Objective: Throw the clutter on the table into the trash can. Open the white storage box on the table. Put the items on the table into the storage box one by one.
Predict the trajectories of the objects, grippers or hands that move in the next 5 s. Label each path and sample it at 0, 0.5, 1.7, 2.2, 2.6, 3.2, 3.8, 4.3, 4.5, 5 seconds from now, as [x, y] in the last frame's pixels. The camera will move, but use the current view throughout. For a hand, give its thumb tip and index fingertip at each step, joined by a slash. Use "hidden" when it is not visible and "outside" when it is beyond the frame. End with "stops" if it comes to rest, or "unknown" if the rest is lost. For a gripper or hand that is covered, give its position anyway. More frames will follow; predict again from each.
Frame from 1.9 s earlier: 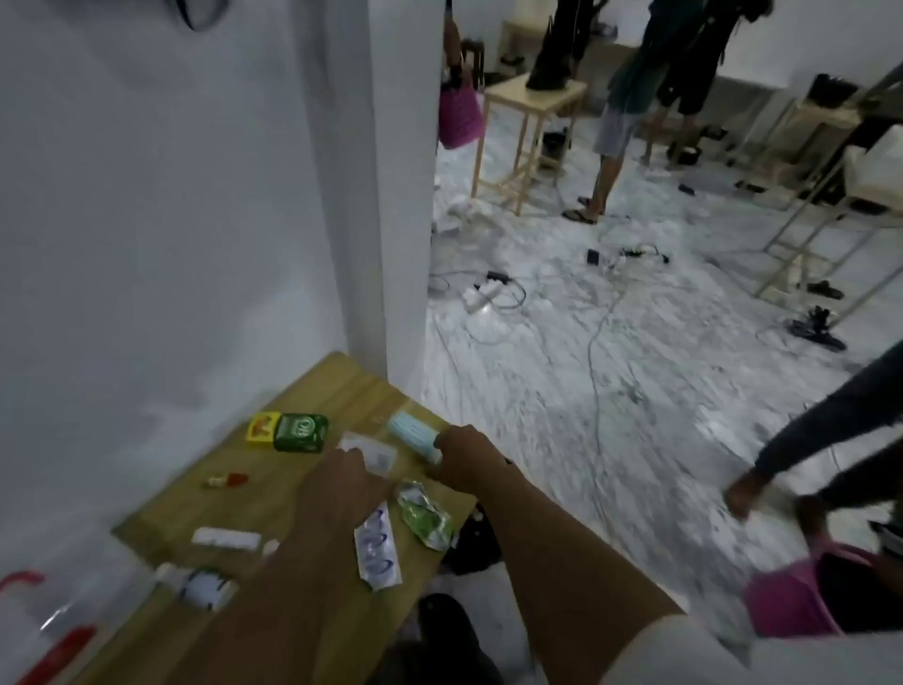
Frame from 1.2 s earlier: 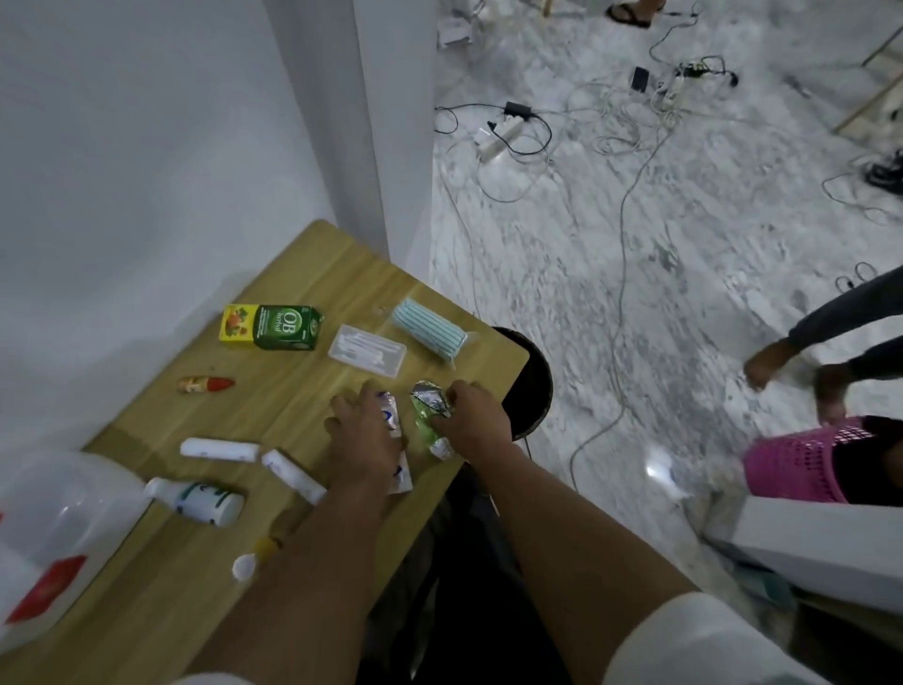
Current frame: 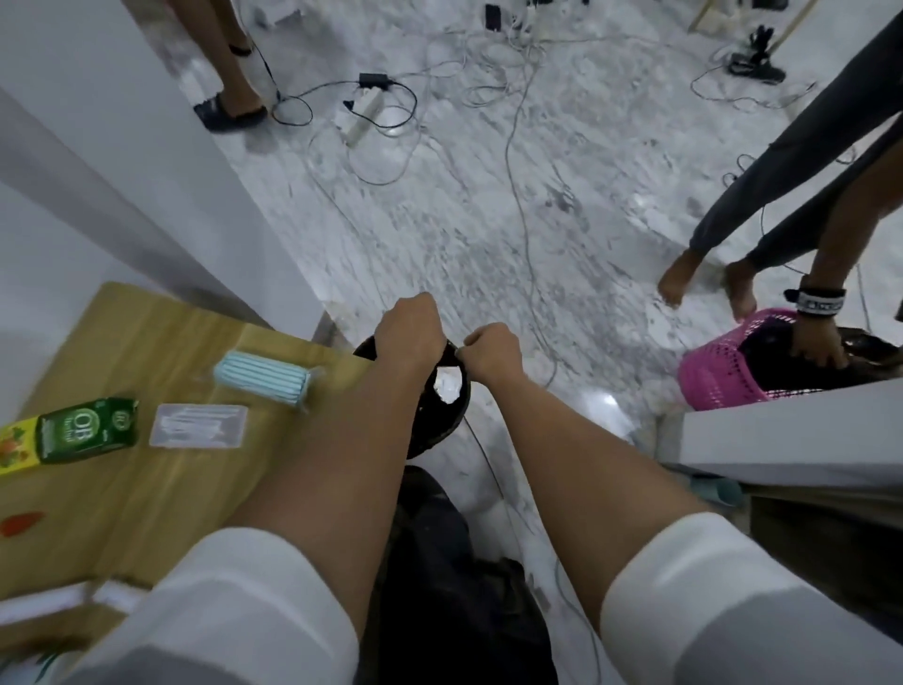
green and yellow medicine carton: [65, 434] [65, 434] [65, 434] [65, 434] [65, 434] [65, 434] [65, 434] [53, 451] [59, 457] outside
left hand: [418, 330]/[424, 325] [34, 432]/[42, 403] outside outside outside outside outside outside outside outside
right hand: [473, 366]/[480, 360] [138, 428]/[165, 385] outside outside outside outside outside [101, 473]/[93, 422] [112, 463]/[96, 430] outside

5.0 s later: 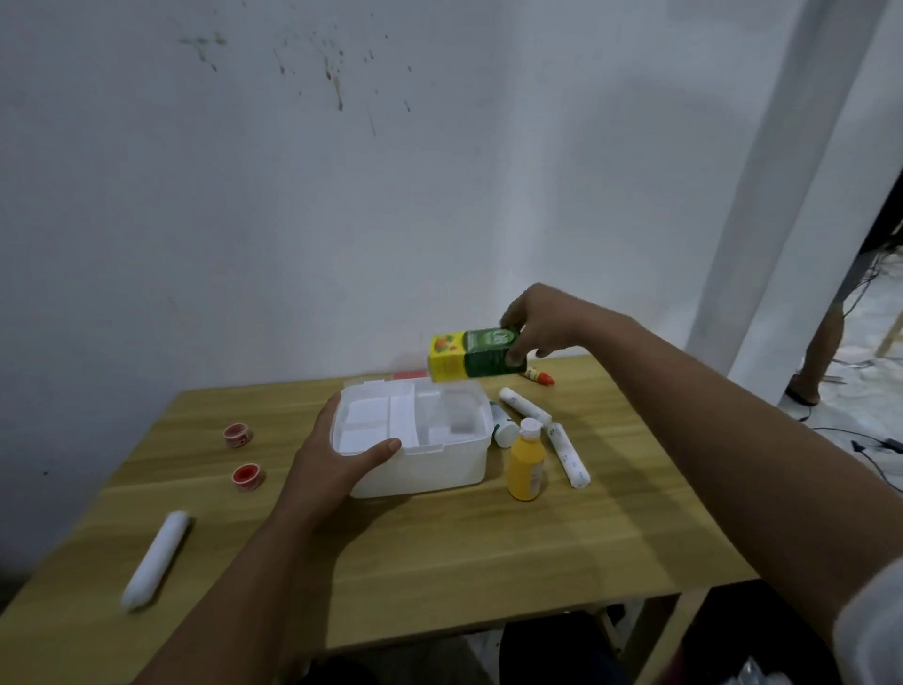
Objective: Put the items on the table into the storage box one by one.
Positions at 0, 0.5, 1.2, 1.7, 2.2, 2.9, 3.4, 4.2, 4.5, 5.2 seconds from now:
green and yellow medicine carton: [477, 354] [442, 415] [430, 435] stops
small clear plastic case: [682, 424] [682, 424] [682, 424] [653, 410] [647, 423] [473, 355] [443, 403] [427, 418] stops
right hand: [513, 365]/[505, 331] [463, 418]/[456, 387] [442, 407]/[445, 373] [655, 416]/[659, 412] [665, 437]/[642, 421] [490, 373]/[496, 331] [462, 410]/[455, 378] [427, 431]/[419, 402] [426, 429]/[418, 401] [555, 369]/[544, 364]

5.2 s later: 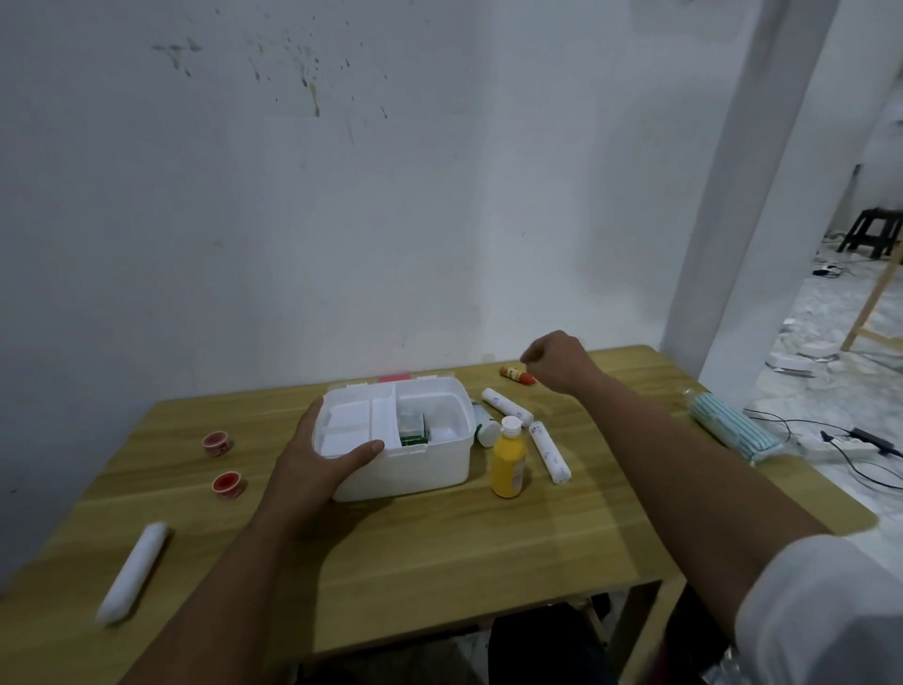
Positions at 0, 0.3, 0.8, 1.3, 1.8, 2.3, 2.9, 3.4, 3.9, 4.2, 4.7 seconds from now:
pack of light blue face masks: [734, 425] [721, 415] [700, 399] [483, 370] [422, 435] hidden hidden hidden hidden hidden hidden
yellow bottle with white cap: [508, 459] [508, 459] [508, 459] [508, 459] [508, 459] [508, 459] [510, 466] [449, 368] [435, 413] stops
white bottle with green label: [485, 428] [485, 428] [485, 428] [485, 428] [485, 428] [485, 428] [485, 428] [485, 428] [485, 428] [485, 428] [495, 396]
right hand: [535, 368]/[524, 364] [671, 391]/[675, 383] [700, 419]/[711, 409] [508, 388]/[496, 354] [444, 438]/[424, 420] [422, 428]/[421, 417] [505, 451]/[508, 433] [448, 343]/[444, 328] [428, 391]/[431, 376] [475, 388]/[481, 377] [493, 405]/[494, 386]

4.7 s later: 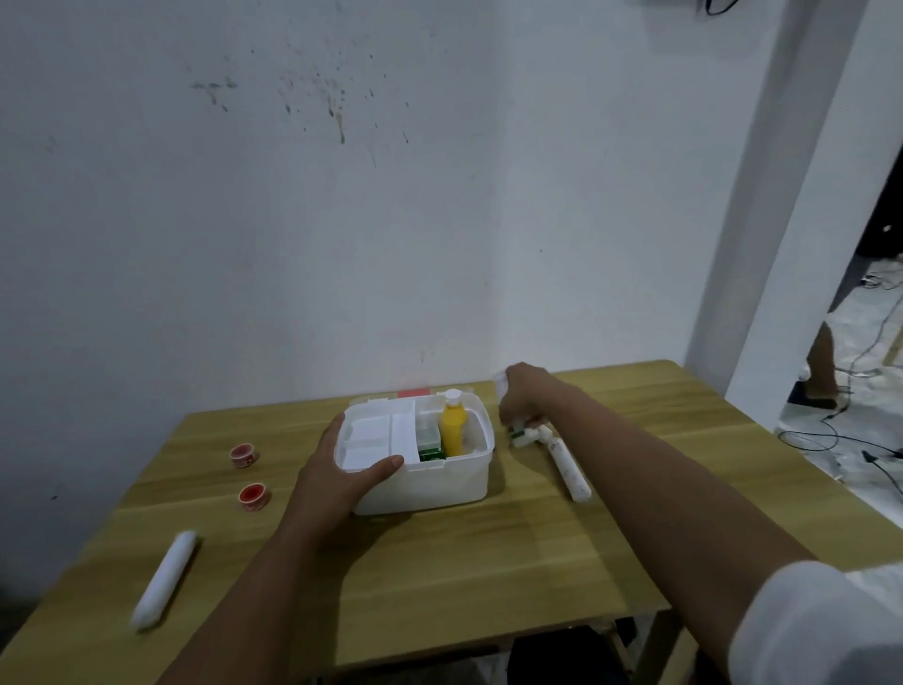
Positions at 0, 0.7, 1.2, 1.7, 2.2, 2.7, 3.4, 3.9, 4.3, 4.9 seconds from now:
white bottle with green label: [514, 412] [459, 412] [466, 424] stops
small wrapped gauze roll: [528, 424] [528, 424] [528, 424] [528, 424] [518, 425] [520, 421] [476, 401] [469, 425] [479, 437] [479, 437]
small wrapped gauze roll: [567, 466] [567, 466] [567, 466] [576, 474] [528, 440] [525, 434] [467, 414] [461, 430] [464, 442] [464, 442]
tiny bottle with red cap: [543, 395] [543, 395] [543, 395] [543, 395] [543, 395] [543, 395] [543, 395] [543, 395] [535, 391] [526, 387]
right hand: [511, 421]/[513, 402] [455, 436]/[458, 391] [461, 396]/[475, 379] [557, 469]/[570, 444] [509, 426]/[525, 415] [500, 412]/[507, 388] [456, 414]/[474, 378] [458, 432]/[459, 404] [471, 396]/[475, 394] [542, 399]/[528, 388]

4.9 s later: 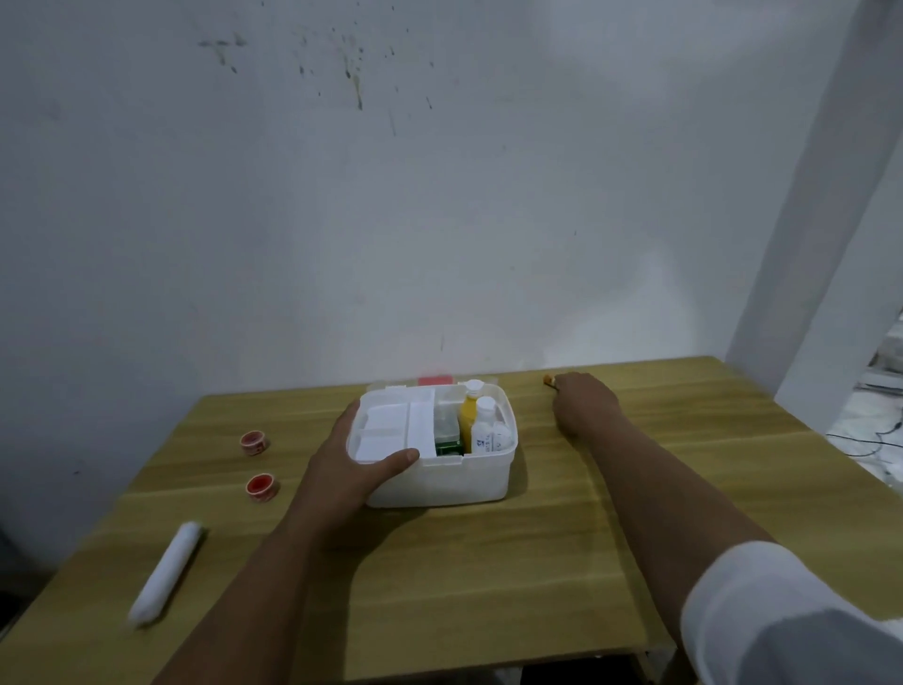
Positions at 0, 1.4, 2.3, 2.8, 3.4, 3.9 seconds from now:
tiny bottle with red cap: [553, 381] hidden hidden hidden [470, 446] [470, 446]
red and white tape roll: [261, 487] [261, 487] [260, 464] [259, 453] hidden hidden
red and white tape roll: [253, 442] [253, 442] [253, 442] [253, 442] [253, 442] [280, 423]
left hand: [413, 452]/[368, 393] [415, 452]/[366, 395] [273, 480]/[263, 467] [283, 453]/[257, 434] [269, 434]/[260, 413] [292, 425]/[284, 435]
right hand: [570, 395]/[554, 382] [474, 429]/[465, 428] [484, 475]/[476, 399] [482, 479]/[488, 383] [486, 476]/[490, 382] [488, 472]/[491, 382]

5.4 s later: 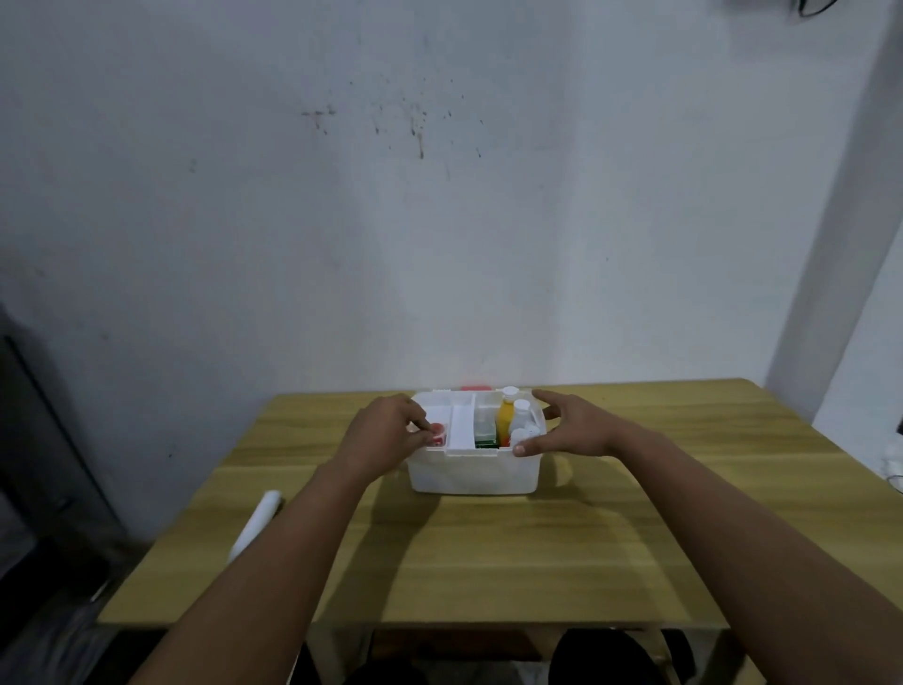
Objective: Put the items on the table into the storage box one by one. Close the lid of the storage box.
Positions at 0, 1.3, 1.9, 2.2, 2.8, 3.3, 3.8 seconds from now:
white first-aid storage box with clear lid and red latch: [476, 443] [479, 442] [472, 451] [472, 449] [472, 444] [477, 424] [487, 380]
red and white tape roll: [435, 434] hidden [437, 414] stops
long white bandage roll: [255, 525] [460, 430] [461, 416] stops
left hand: [441, 433]/[432, 433] [478, 417]/[457, 410] [430, 360]/[416, 395] [417, 319]/[424, 356] [449, 416]/[450, 403] [466, 455]/[444, 381] [478, 403]/[452, 347]
right hand: [518, 454]/[519, 400] [517, 458]/[534, 396] [524, 384]/[524, 404] [511, 328]/[524, 332] [497, 418]/[503, 412] [494, 452]/[503, 395] [505, 401]/[511, 354]

